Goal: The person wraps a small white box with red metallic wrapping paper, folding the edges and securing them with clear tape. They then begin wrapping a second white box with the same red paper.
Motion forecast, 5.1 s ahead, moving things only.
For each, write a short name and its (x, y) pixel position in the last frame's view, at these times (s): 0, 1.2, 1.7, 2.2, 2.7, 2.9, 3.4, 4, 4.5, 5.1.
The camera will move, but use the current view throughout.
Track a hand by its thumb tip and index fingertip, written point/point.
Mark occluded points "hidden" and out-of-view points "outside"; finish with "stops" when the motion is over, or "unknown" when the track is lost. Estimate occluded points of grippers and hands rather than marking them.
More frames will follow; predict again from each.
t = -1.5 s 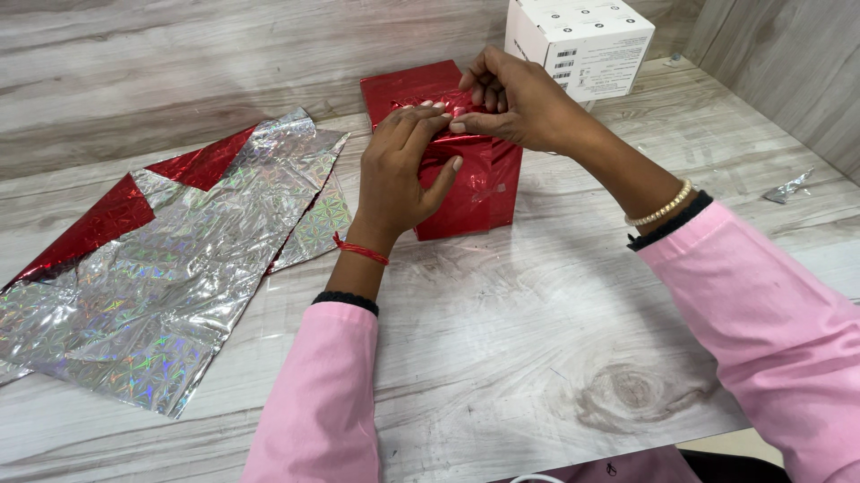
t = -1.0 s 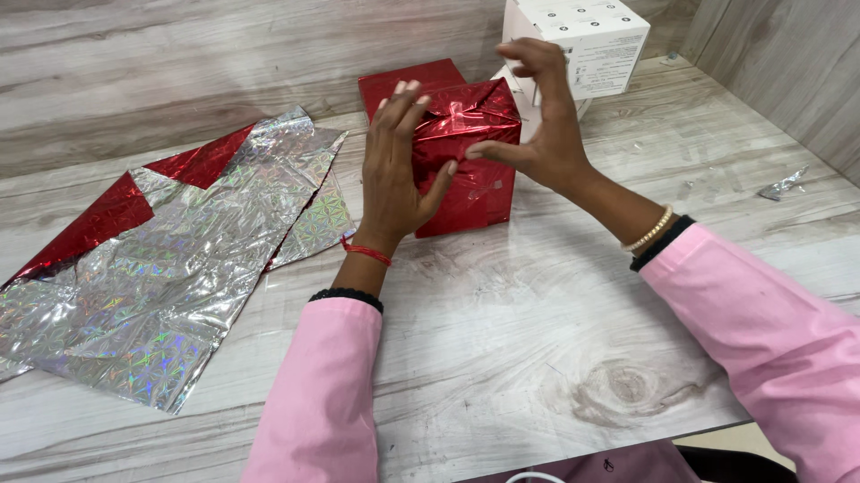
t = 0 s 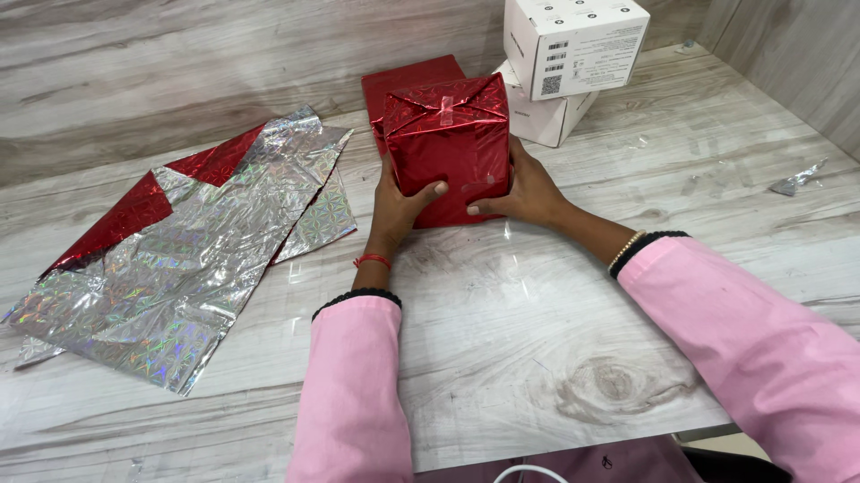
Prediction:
box wrapped in red metallic paper: (450, 150) (477, 106) (466, 121) (452, 134) (450, 133) (448, 126) (449, 128) (450, 134) (451, 130) (454, 137)
left hand: (446, 185)/(409, 139) (466, 171)/(450, 141) (398, 165)/(338, 146) (460, 175)/(392, 138) (465, 168)/(439, 148) (463, 178)/(459, 139) (467, 150)/(452, 106) (489, 118)/(460, 87) (497, 159)/(473, 79) (496, 152)/(458, 71)
right hand: (468, 213)/(491, 128) (478, 179)/(471, 154) (502, 167)/(507, 105) (483, 169)/(504, 106) (477, 182)/(493, 133) (470, 187)/(471, 135) (475, 148)/(463, 101) (492, 22)/(487, 11) (459, 45)/(463, 30) (496, 67)/(483, 51)

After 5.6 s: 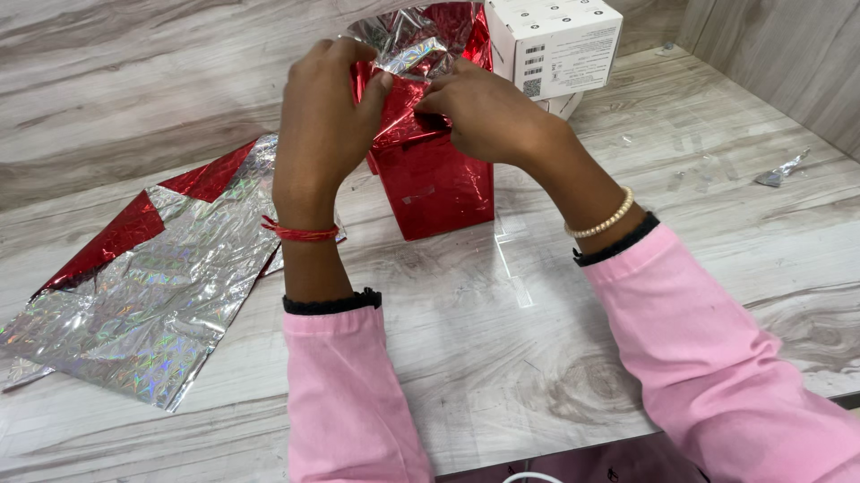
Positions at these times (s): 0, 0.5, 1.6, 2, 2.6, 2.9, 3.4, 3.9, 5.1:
left hand: (385, 79)/(368, 58) (420, 121)/(401, 96) (418, 137)/(423, 115) (472, 128)/(439, 94) (458, 101)/(453, 80) (453, 104)/(451, 83) (451, 101)/(443, 87) (445, 100)/(421, 67) (437, 101)/(438, 81)
right hand: (460, 126)/(417, 107) (454, 129)/(413, 98) (452, 117)/(421, 102) (483, 40)/(501, 23) (487, 75)/(483, 75) (489, 92)/(479, 83) (481, 88)/(480, 81) (457, 108)/(478, 60) (474, 128)/(468, 43)

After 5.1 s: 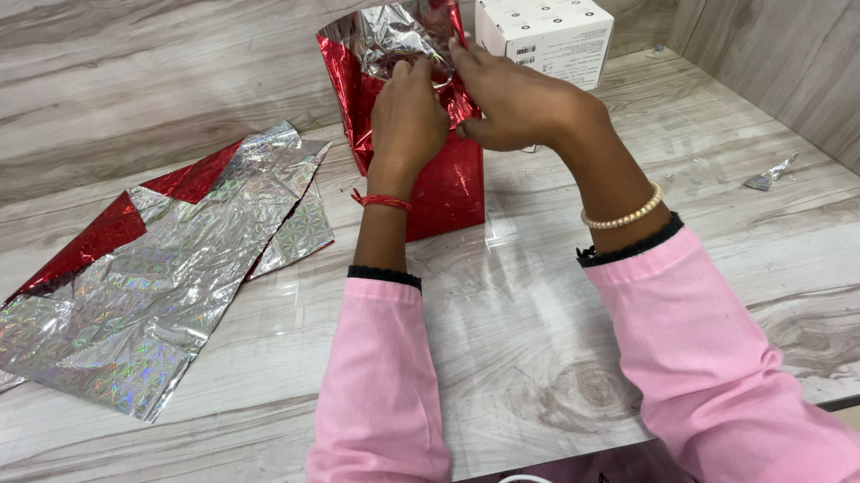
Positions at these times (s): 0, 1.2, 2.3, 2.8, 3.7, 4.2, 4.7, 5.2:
left hand: (431, 98)/(432, 78) (426, 97)/(426, 87) (370, 50)/(366, 24) (374, 102)/(335, 108) (389, 74)/(383, 82) (391, 78)/(407, 74) (391, 44)/(405, 66) (395, 49)/(397, 68)
right hand: (469, 126)/(463, 39) (466, 99)/(470, 89) (457, 108)/(423, 104) (447, 115)/(411, 95) (445, 100)/(407, 90) (451, 82)/(420, 61) (456, 96)/(416, 102) (463, 92)/(432, 95)

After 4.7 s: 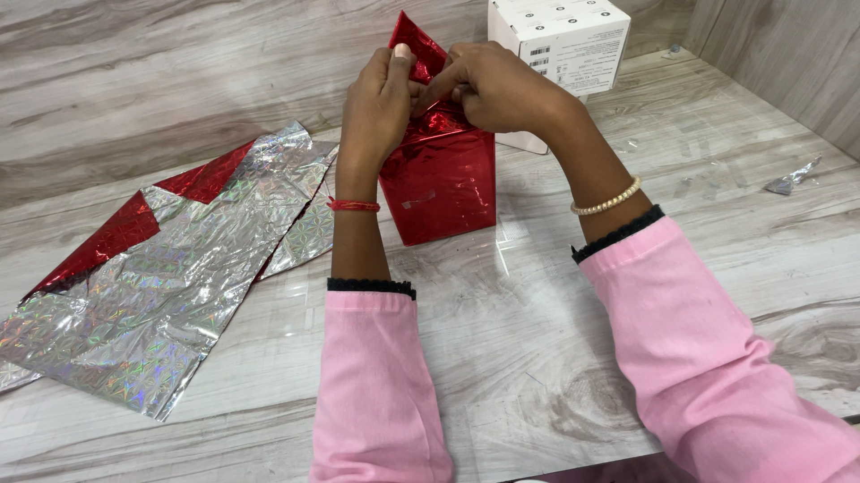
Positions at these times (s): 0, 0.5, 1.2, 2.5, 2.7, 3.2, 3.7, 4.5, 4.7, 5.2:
left hand: (402, 46)/(415, 68) (406, 50)/(407, 69) (423, 128)/(437, 114) (447, 123)/(439, 100) (448, 122)/(437, 98) (423, 108)/(429, 75) (415, 91)/(408, 55) (379, 131)/(397, 87) (389, 140)/(408, 112) (413, 156)/(418, 124)
right hand: (466, 97)/(427, 103) (473, 93)/(442, 96) (475, 89)/(447, 96) (415, 60)/(414, 67) (422, 69)/(421, 86) (431, 58)/(424, 80) (429, 68)/(418, 78) (441, 121)/(427, 113) (446, 140)/(427, 126) (447, 153)/(429, 133)

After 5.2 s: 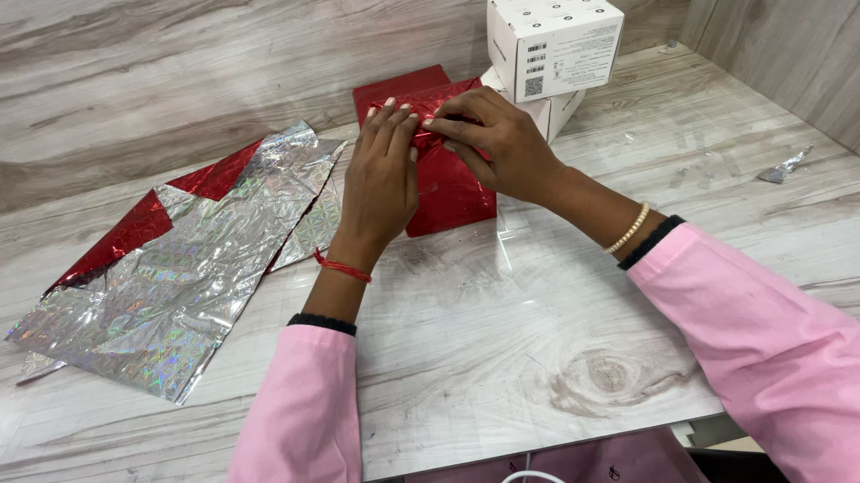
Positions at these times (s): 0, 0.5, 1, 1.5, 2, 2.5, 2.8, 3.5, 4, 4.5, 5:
piece of clear tape: hidden hidden hidden hidden hidden hidden hidden hidden (621, 128) (625, 127) (623, 72)
left hand: (411, 146)/(415, 115) (415, 153)/(415, 123) (414, 144)/(415, 122) (408, 138)/(415, 120) (428, 144)/(408, 119) (431, 143)/(410, 117) stops
right hand: (444, 143)/(426, 123) (439, 144)/(423, 125) (440, 156)/(426, 126) (553, 100)/(552, 89) (682, 135)/(664, 131) (675, 171)/(689, 160) (676, 143)/(685, 140) (657, 136)/(655, 131) (622, 129)/(632, 124) (627, 129)/(629, 124) (622, 70)/(623, 72)

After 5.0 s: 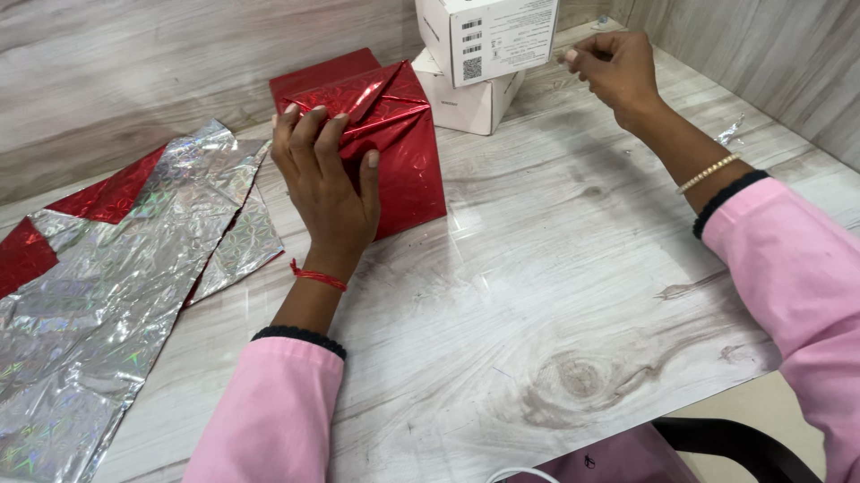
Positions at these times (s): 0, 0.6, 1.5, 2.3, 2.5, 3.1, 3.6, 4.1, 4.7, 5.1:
piece of clear tape: (564, 59) (354, 73) (349, 82) (340, 106) (342, 106) (340, 100) (342, 81) (349, 86) (357, 126) (364, 128)
left hand: (374, 147)/(343, 116) (377, 152)/(345, 121) (356, 143)/(342, 128) (326, 108)/(336, 132) (329, 105)/(339, 130) (348, 118)/(337, 129) (342, 128)/(342, 128) (338, 134)/(339, 129) (332, 131)/(341, 131) (338, 136)/(342, 130)
right hand: (563, 57)/(564, 59) (366, 66)/(356, 68) (369, 85)/(357, 97) (375, 88)/(354, 95) (379, 94)/(355, 100) (349, 110)/(347, 107) (348, 90)/(349, 81) (354, 98)/(351, 85) (369, 134)/(366, 124) (388, 147)/(371, 137)

